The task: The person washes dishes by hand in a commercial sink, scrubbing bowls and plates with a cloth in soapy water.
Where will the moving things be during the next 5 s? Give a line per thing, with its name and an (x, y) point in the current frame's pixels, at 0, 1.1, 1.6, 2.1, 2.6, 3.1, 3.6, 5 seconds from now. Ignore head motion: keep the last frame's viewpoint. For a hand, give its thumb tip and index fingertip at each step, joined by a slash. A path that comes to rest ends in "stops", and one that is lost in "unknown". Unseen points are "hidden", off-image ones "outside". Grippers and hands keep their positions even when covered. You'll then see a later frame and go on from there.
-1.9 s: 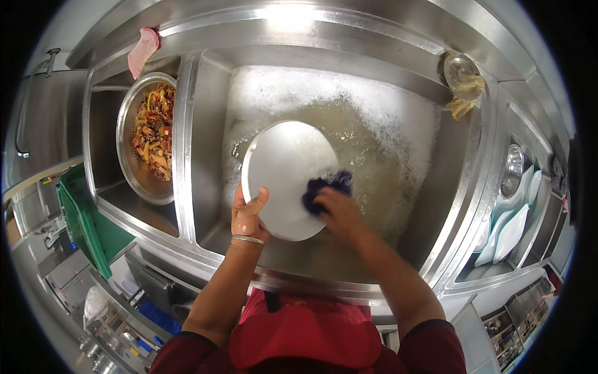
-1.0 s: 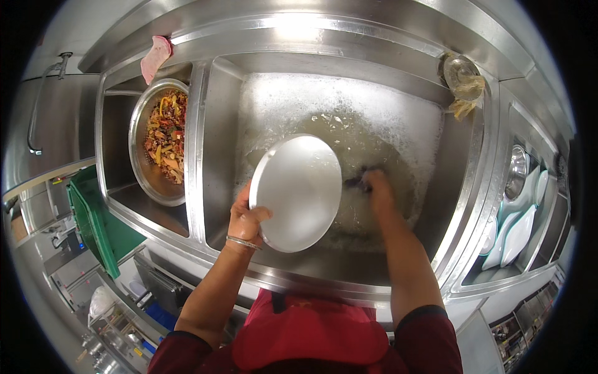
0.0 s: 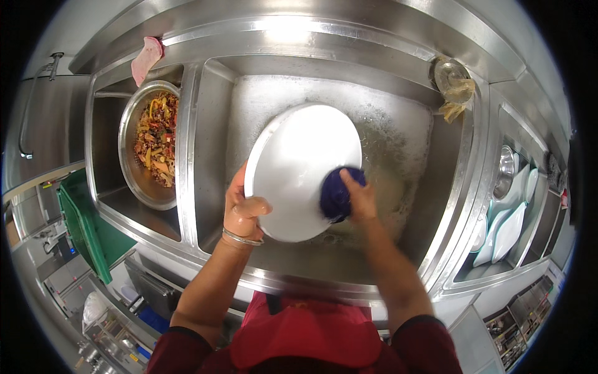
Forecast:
round white bowl: (303, 173) (286, 171) (294, 183) (292, 173) (323, 180) (284, 186) (271, 193) (285, 194)
dark blue dishcloth: (339, 194) (316, 227) (329, 160) (287, 207) (345, 203) (311, 194) (285, 164) (274, 144)
left hand: (264, 209)/(268, 159) (260, 203)/(257, 181) (280, 200)/(273, 181) (271, 177)/(267, 166) (282, 190)/(303, 171) (274, 199)/(262, 169) (268, 207)/(256, 186) (293, 229)/(286, 206)
right hand: (341, 171)/(341, 173) (319, 213)/(329, 207) (321, 165)/(332, 151) (295, 227)/(290, 210) (354, 207)/(352, 191) (318, 218)/(317, 192) (292, 180)/(291, 162) (276, 156)/(272, 158)

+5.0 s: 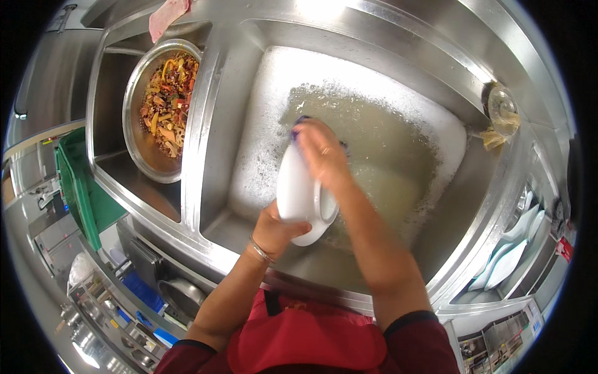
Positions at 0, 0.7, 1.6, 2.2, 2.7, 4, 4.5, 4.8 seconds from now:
round white bowl: (306, 187) (315, 191) (332, 192) (329, 205) (312, 143) (513, 263) (515, 235) (515, 227)
dark blue dishcloth: (304, 129) (314, 194) (315, 190) (360, 199) (304, 221) (310, 214) stops
left hand: (308, 226)/(305, 200) (270, 179)/(297, 175) (304, 231)/(306, 197) (288, 245)/(294, 199) (248, 186)/(255, 142) (409, 298)/(413, 298) (351, 281)/(351, 279) (331, 276)/(332, 269)
right hand: (304, 143)/(297, 144) (302, 239)/(298, 227) (303, 240)/(314, 218) (385, 193)/(380, 179) (323, 245)/(339, 228) (494, 282)/(497, 271) (503, 253)/(503, 241) (505, 249)/(506, 239)

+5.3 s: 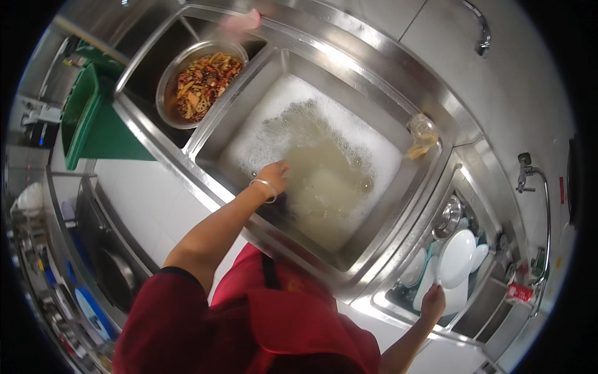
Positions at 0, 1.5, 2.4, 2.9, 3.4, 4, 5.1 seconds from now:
dark blue dishcloth: hidden (274, 205) (321, 152) (304, 145) (324, 169) (331, 194) (313, 179)
square teal and white plate: hidden (276, 142) (290, 165) (294, 170) (296, 154) (299, 153) (286, 178)
left hand: (289, 179)/(290, 170) (257, 144)/(259, 133) (266, 186)/(273, 167) (276, 169)/(279, 169) (274, 157)/(278, 157) (270, 164)/(274, 156) (284, 177)/(281, 171)
right hand: (437, 289)/(436, 287) (281, 210)/(279, 198) (309, 174)/(314, 162) (289, 163)/(293, 150) (318, 182)/(318, 175) (327, 203)/(331, 194) (312, 185)/(318, 180)

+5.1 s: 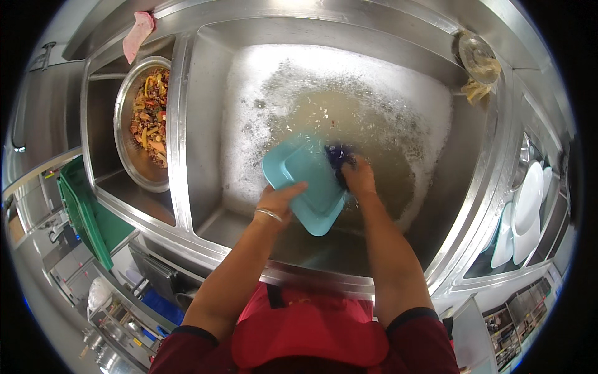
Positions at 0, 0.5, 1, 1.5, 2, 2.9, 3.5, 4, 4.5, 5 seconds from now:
dark blue dishcloth: (339, 162) (301, 154) (367, 177) (332, 218) (421, 165) (377, 189) (317, 176) (324, 190) (378, 193) (425, 248)
square teal and white plate: (306, 182) (305, 184) (302, 171) (319, 143) (344, 178) (298, 159) (312, 157) (306, 155) (315, 166) (386, 240)
left hand: (303, 185)/(296, 173) (298, 200)/(292, 183) (287, 209)/(280, 176) (303, 194)/(288, 156) (281, 189)/(296, 163) (262, 180)/(269, 170) (278, 169)/(285, 161) (279, 168)/(282, 158) (243, 179)/(257, 165) (336, 283)/(339, 263)
right hand: (341, 167)/(345, 156) (275, 174)/(271, 156) (374, 154)/(368, 153) (362, 195)/(356, 186) (417, 159)/(412, 144) (365, 185)/(373, 174) (315, 207)/(312, 187) (323, 215)/(324, 200) (378, 211)/(378, 198) (428, 264)/(393, 238)

